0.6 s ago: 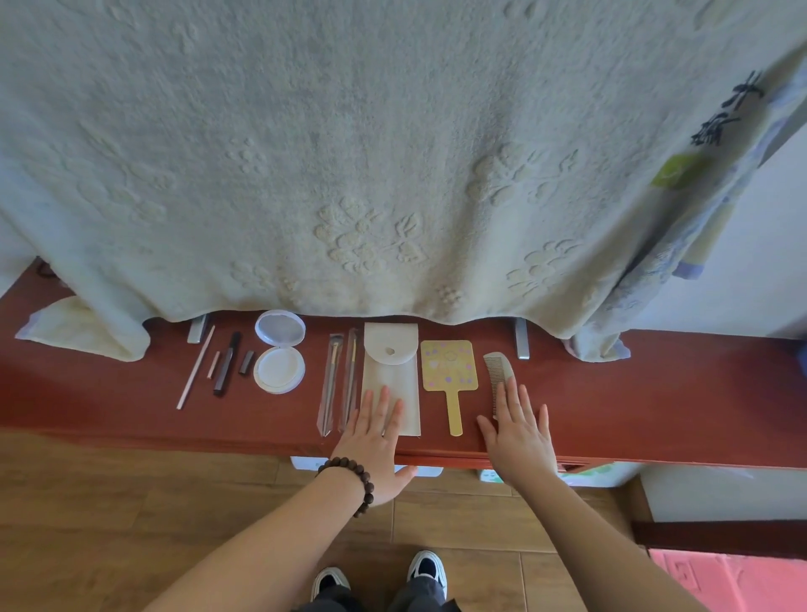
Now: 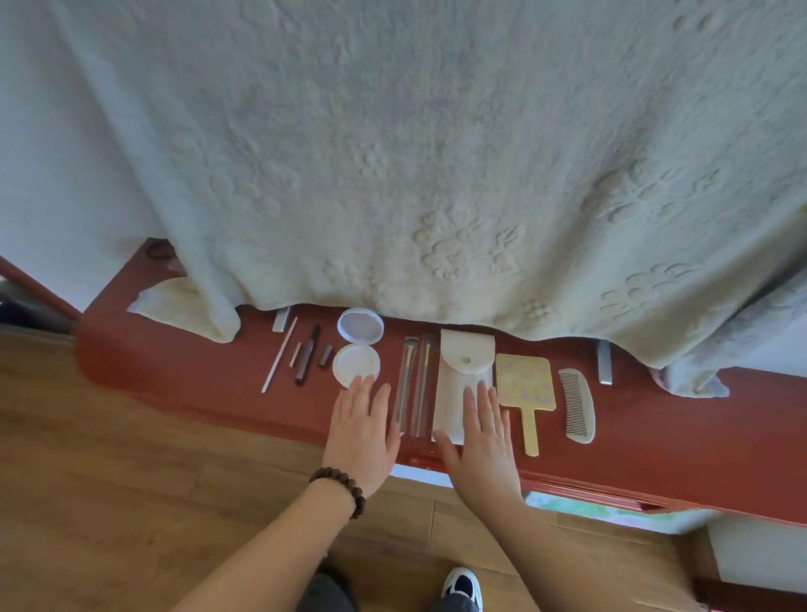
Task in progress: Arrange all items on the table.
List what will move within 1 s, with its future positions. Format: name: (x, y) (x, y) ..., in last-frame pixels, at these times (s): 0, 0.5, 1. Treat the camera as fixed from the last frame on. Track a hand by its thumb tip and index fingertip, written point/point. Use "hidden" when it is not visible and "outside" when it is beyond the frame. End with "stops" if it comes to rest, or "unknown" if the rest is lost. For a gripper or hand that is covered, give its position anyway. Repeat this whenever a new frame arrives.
left hand: (395, 425)/(386, 388) (267, 396)/(261, 353) (284, 395)/(278, 349)
right hand: (438, 422)/(473, 379) (334, 378)/(369, 348) (346, 379)/(375, 352)

